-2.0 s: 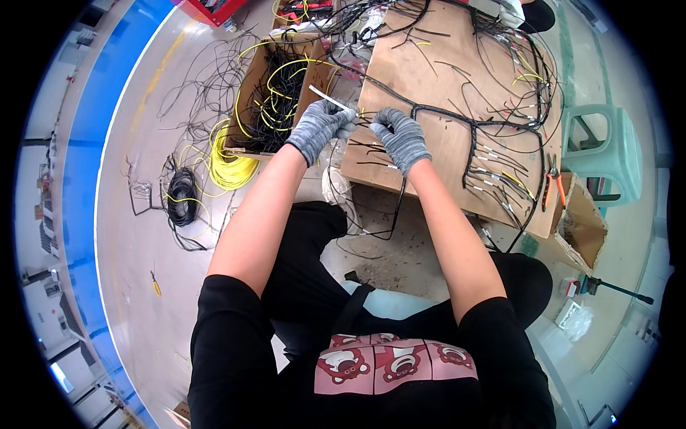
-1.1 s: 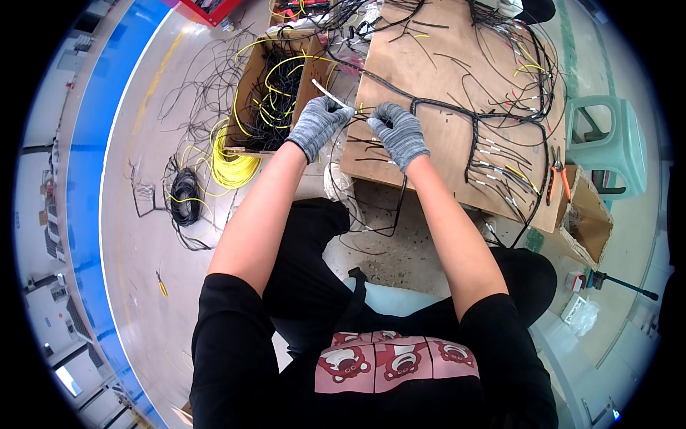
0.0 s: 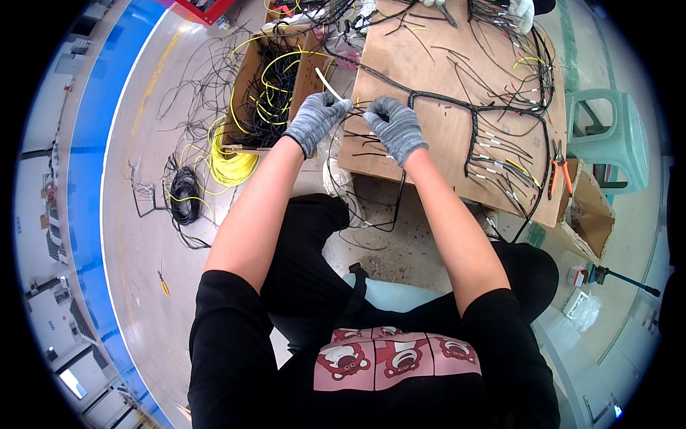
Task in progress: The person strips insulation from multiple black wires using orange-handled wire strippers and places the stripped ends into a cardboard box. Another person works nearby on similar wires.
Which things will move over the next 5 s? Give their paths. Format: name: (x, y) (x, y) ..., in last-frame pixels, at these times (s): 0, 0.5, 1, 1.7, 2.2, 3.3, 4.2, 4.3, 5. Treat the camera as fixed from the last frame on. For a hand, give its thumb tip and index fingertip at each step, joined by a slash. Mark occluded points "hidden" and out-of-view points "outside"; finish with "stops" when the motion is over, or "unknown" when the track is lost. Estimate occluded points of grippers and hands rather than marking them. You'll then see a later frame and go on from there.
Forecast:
white wire marker tubing: (329, 87) (327, 88) (326, 86) (328, 86) (337, 94) (356, 104) (340, 103) (339, 104) (340, 94)
right hand: (369, 116)/(372, 112) (369, 115)/(371, 111) (368, 115)/(371, 112) (368, 115)/(372, 112) (368, 114)/(371, 111) (382, 122)/(382, 114) (390, 137)/(389, 132) (385, 137)/(383, 132) (378, 117)/(376, 113)

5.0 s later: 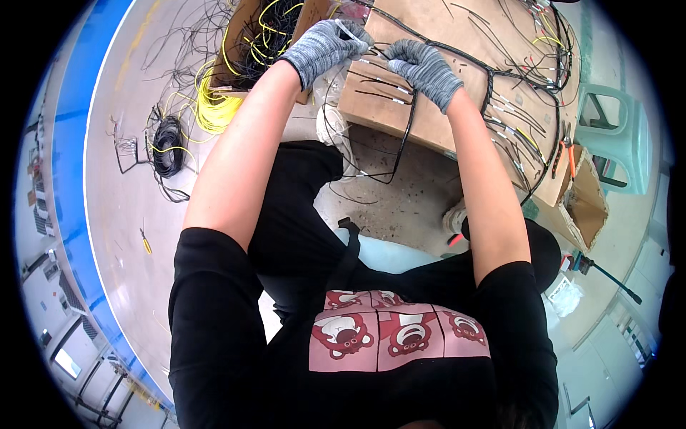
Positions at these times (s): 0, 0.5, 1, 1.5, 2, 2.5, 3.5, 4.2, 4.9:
white wire marker tubing: (350, 34) (347, 34) (347, 34) (347, 30) (342, 31) (348, 34) (350, 30) (346, 59) (355, 49)
left hand: (364, 47)/(362, 45) (365, 46)/(364, 45) (364, 48)/(360, 49) (367, 45)/(358, 53) (363, 47)/(357, 53) (365, 51)/(362, 50) (364, 37)/(360, 39) (346, 79)/(348, 75) (365, 69)/(361, 67)
right hand: (389, 63)/(387, 59) (386, 63)/(387, 59) (385, 63)/(387, 59) (384, 63)/(386, 59) (384, 64)/(384, 60) (382, 63)/(384, 58) (381, 52)/(383, 48) (389, 60)/(389, 56) (382, 74)/(388, 68)

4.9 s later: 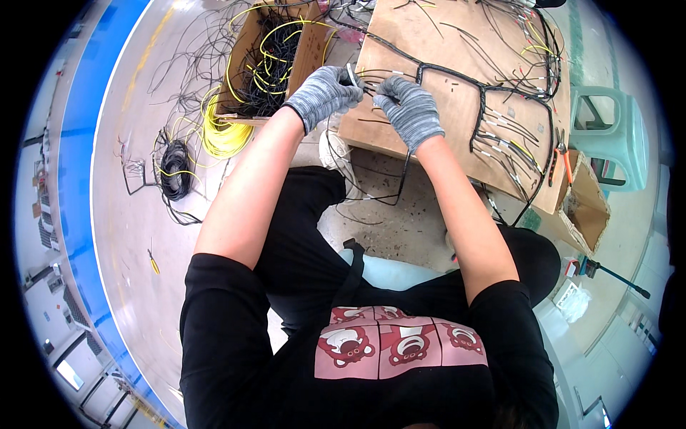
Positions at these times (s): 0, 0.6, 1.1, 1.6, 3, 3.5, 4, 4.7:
white wire marker tubing: (352, 75) (349, 71) (351, 70) (351, 69) (298, 45) (306, 45) (323, 46) (442, 80)
left hand: (362, 94)/(358, 92) (363, 82)/(363, 79) (367, 78)/(366, 80) (364, 82)/(362, 83) (310, 46)/(307, 45) (320, 50)/(314, 48) (332, 50)/(325, 44) (443, 84)/(439, 79)
right hand: (378, 98)/(383, 92) (380, 93)/(379, 85) (380, 91)/(380, 86) (377, 91)/(379, 87) (375, 85)/(374, 80) (365, 94)/(367, 91) (376, 99)/(381, 95) (451, 91)/(452, 83)

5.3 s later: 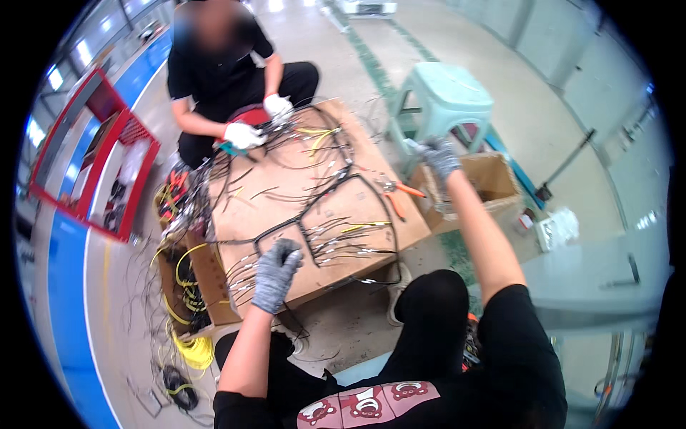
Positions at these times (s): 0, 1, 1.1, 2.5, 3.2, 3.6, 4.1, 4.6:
black branched wire harness: (298, 219) (298, 219) (298, 219) (298, 219) (296, 210) (295, 217) (292, 226) (289, 231)
left hand: (296, 254)/(296, 250) (299, 267)/(298, 261) (298, 267)/(297, 261) (298, 294)/(294, 290) (290, 323)/(292, 321) (292, 326)/(288, 325) (228, 325)/(243, 313) (225, 311)/(231, 310)
right hand: (406, 149)/(408, 153) (456, 95)/(458, 94) (457, 95)/(458, 94) (397, 255)/(396, 247) (387, 251)/(388, 245) (305, 319)/(303, 314) (284, 310)/(280, 316) (276, 310)/(273, 313)

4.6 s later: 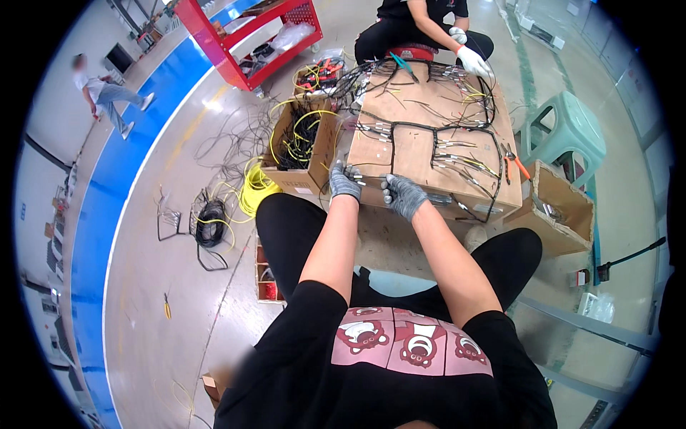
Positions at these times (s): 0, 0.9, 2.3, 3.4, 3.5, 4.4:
orange-handled wire strippers: (511, 160) (511, 160) (516, 174) (520, 154) (522, 154) (519, 179)
left hand: (337, 159)/(343, 162) (300, 165)/(310, 171) (496, 173)/(489, 168) (505, 168)/(505, 167) (508, 172)/(506, 172) (508, 160)/(504, 161)
right hand: (389, 176)/(384, 177) (475, 186)/(472, 187) (507, 189)/(519, 191) (512, 165)/(516, 161) (515, 165)/(520, 159) (507, 193)/(511, 192)

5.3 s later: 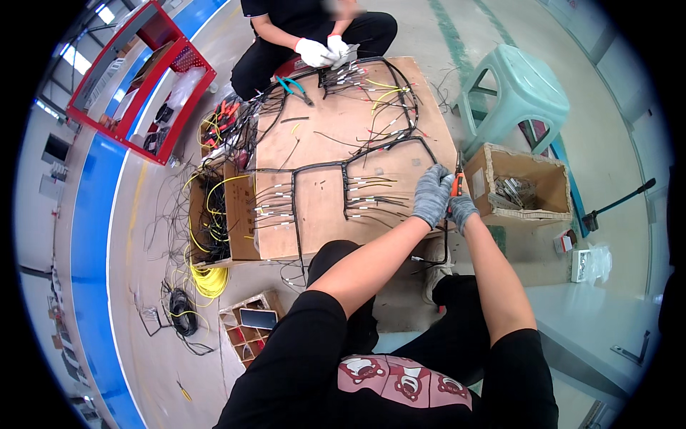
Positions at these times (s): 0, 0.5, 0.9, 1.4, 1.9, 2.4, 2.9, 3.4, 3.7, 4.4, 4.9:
orange-handled wire strippers: (458, 180) (457, 175) (471, 163) (474, 159) (473, 179) (468, 187) stops
right hand: (443, 194)/(444, 193) (445, 189)/(449, 191) (459, 179)/(467, 164) (462, 176)/(468, 168) (479, 197)/(487, 181) (480, 206)/(488, 189) (479, 207)/(488, 188) (481, 206)/(489, 186) (479, 208)/(489, 188) stops

